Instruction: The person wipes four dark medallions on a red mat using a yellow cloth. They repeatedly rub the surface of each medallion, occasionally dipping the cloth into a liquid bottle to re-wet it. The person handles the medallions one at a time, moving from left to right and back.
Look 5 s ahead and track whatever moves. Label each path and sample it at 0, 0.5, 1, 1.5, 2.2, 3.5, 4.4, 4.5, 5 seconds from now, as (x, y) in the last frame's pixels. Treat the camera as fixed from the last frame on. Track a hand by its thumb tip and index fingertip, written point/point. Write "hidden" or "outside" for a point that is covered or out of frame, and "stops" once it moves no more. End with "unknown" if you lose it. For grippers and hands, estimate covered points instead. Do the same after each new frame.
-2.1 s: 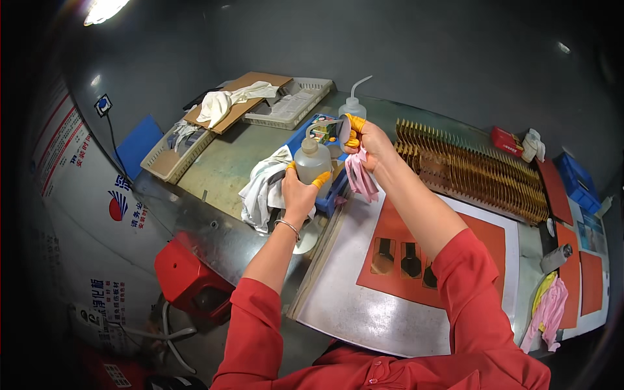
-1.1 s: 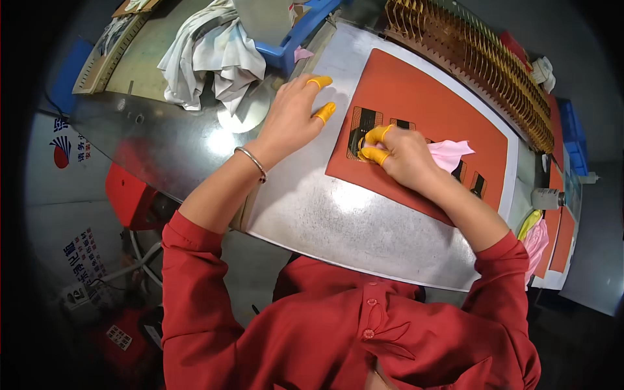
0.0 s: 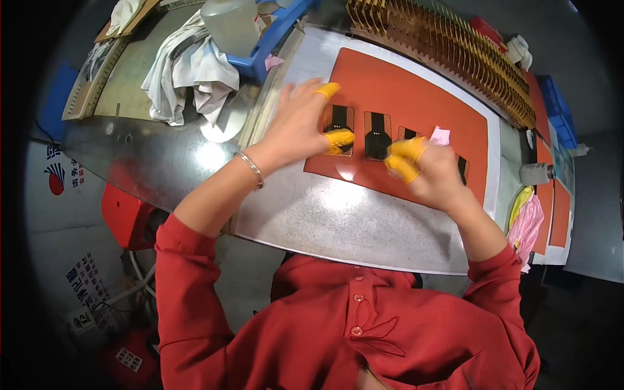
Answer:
pink wiping cloth with round pad: (439, 139) (468, 177) (440, 177) (440, 176) (445, 167) (448, 158) (451, 159) (447, 168) (438, 137)
left hand: (344, 130)/(340, 88) (365, 153)/(379, 103) (298, 94)/(297, 77) (292, 92)/(288, 81) (293, 92)/(289, 82) (294, 93)/(291, 85) (289, 94)/(290, 84) (291, 92)/(288, 85) (295, 95)/(292, 89)
right hand: (394, 164)/(396, 157) (409, 149)/(411, 146) (377, 146)/(380, 142) (378, 138)/(381, 137) (379, 130)/(382, 127) (384, 127)/(383, 123) (386, 135)/(385, 130) (382, 153)/(381, 149) (382, 114)/(383, 111)

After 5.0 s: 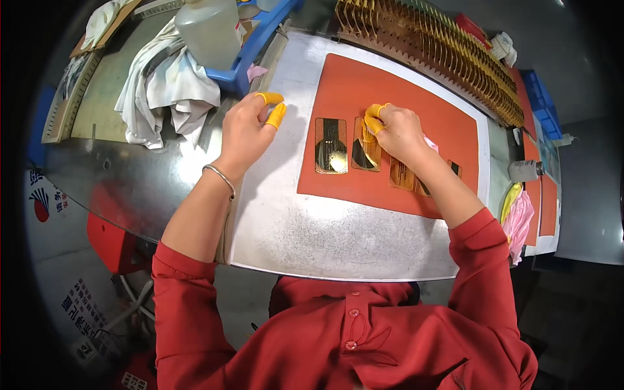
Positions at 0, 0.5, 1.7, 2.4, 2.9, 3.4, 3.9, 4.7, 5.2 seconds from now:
translucent squeeze bottle with beige spout: (209, 31) (209, 31) (209, 31) (209, 31) (209, 31) (209, 31) (209, 31) (211, 27) (217, 20)
pink wiping cloth with round pad: (429, 144) (438, 152) (437, 145) (437, 155) (414, 138) (402, 155) (375, 56) (275, 15) (319, 4)
left hand: (280, 109)/(277, 103) (276, 107)/(272, 102) (273, 106)/(270, 97) (276, 107)/(273, 100) (279, 107)/(278, 100) (276, 105)/(275, 96) (200, 48)/(154, 35) (236, 35)/(201, 28) (236, 32)/(201, 23)
right hand: (371, 124)/(372, 120) (371, 128)/(374, 124) (368, 139)/(366, 132) (370, 153)/(368, 147) (332, 124)/(334, 119) (335, 168)/(335, 163) outside outside outside

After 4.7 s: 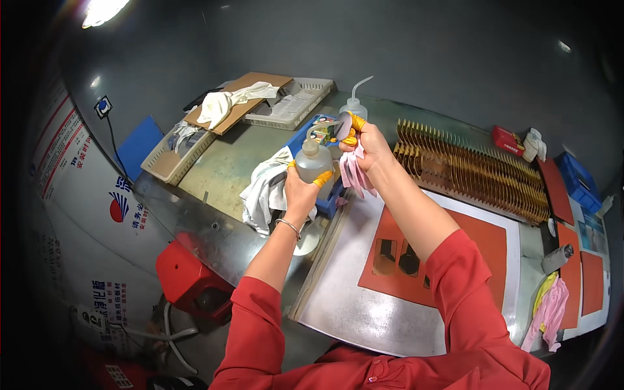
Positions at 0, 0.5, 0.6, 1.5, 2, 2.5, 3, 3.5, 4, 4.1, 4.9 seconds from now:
pink wiping cloth with round pad: (353, 166) (377, 165) (408, 176) (480, 303) (479, 302) (480, 295) (482, 301) (483, 303) (485, 294) (484, 286) (485, 286)
left hand: (329, 173)/(305, 161) (328, 171)/(305, 157) (324, 178)/(294, 160) (353, 225)/(351, 206) (350, 225)/(351, 208) (352, 226)/(352, 210) stops
right hand: (349, 117)/(345, 117) (374, 110)/(376, 121) (404, 123)/(407, 137) (434, 275)/(436, 271) (433, 271)/(437, 269) (434, 272)/(436, 270) (434, 281)/(436, 278) (435, 284)/(437, 280) (439, 270)/(441, 267) (441, 267)/(442, 264) (438, 261)/(442, 259)

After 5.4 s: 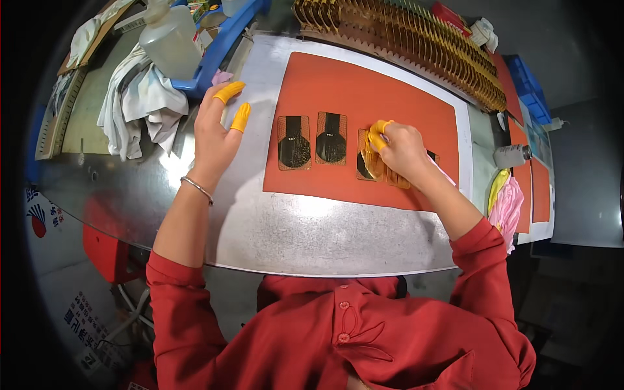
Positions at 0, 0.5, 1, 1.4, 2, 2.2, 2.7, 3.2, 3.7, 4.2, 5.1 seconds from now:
pink wiping cloth with round pad: (440, 171) (438, 162) (437, 161) (436, 152) (442, 171) (445, 172) (418, 153) (411, 141) (311, 38) (231, 13) (451, 84)
left hand: (241, 108)/(241, 87) (239, 107)/(239, 87) (240, 108)/(240, 87) (243, 108)/(243, 87) (246, 109)/(247, 87) (249, 109)/(247, 88) (248, 110)/(244, 90) (237, 100)/(231, 80) (197, 57)/(146, 51) (200, 52)/(166, 49) (178, 65)/(141, 62)
right hand: (374, 136)/(377, 134) (378, 136)/(381, 136) (372, 140)/(375, 138) (375, 136)/(375, 131) (374, 164)/(374, 158) (376, 159)/(376, 155) (346, 158)/(343, 152) (331, 130)/(332, 126) outside outside (453, 6)/(454, 34)

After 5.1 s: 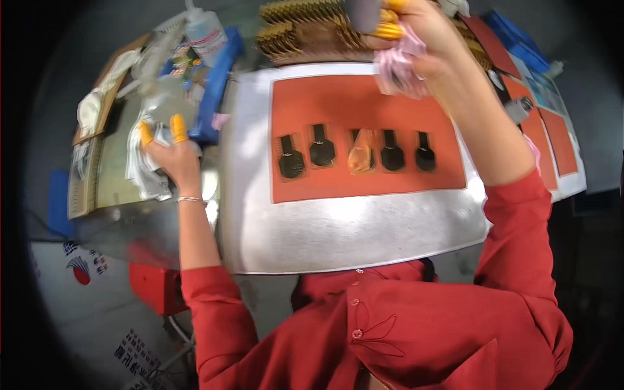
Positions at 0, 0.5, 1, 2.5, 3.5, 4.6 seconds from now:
pink wiping cloth with round pad: (398, 62) (463, 185) (461, 185) (457, 172) (458, 165) (448, 140)
left hand: (183, 115)/(153, 118) (253, 122)/(232, 102) (252, 129)/(240, 109) (254, 130)/(244, 111) stops
right hand: outside/(378, 18) (400, 164)/(403, 160) (399, 160)/(398, 157) (404, 161)/(402, 158) (399, 154)/(400, 151) (398, 130)/(399, 127)

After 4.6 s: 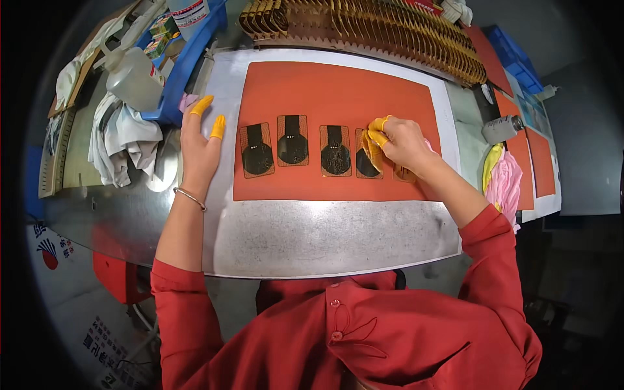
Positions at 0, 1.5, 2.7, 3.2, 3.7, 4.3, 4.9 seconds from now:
translucent squeeze bottle with beige spout: (134, 79) (134, 79) (146, 73) (142, 67) (136, 76) stops
pink wiping cloth with round pad: (428, 146) (431, 172) (177, 50) (197, 39) (458, 181) (454, 205) (451, 189)
left hand: (220, 119)/(213, 98) (218, 114)/(208, 94) (162, 75)/(138, 75) (158, 68)/(134, 74) (187, 102)/(154, 84) (194, 115)/(178, 98) (192, 114)/(178, 97)
right hand: (375, 130)/(376, 127) (368, 173)/(368, 169) outside/(158, 1) outside (439, 149)/(436, 150) (403, 169)/(403, 167) (402, 163)/(405, 163)

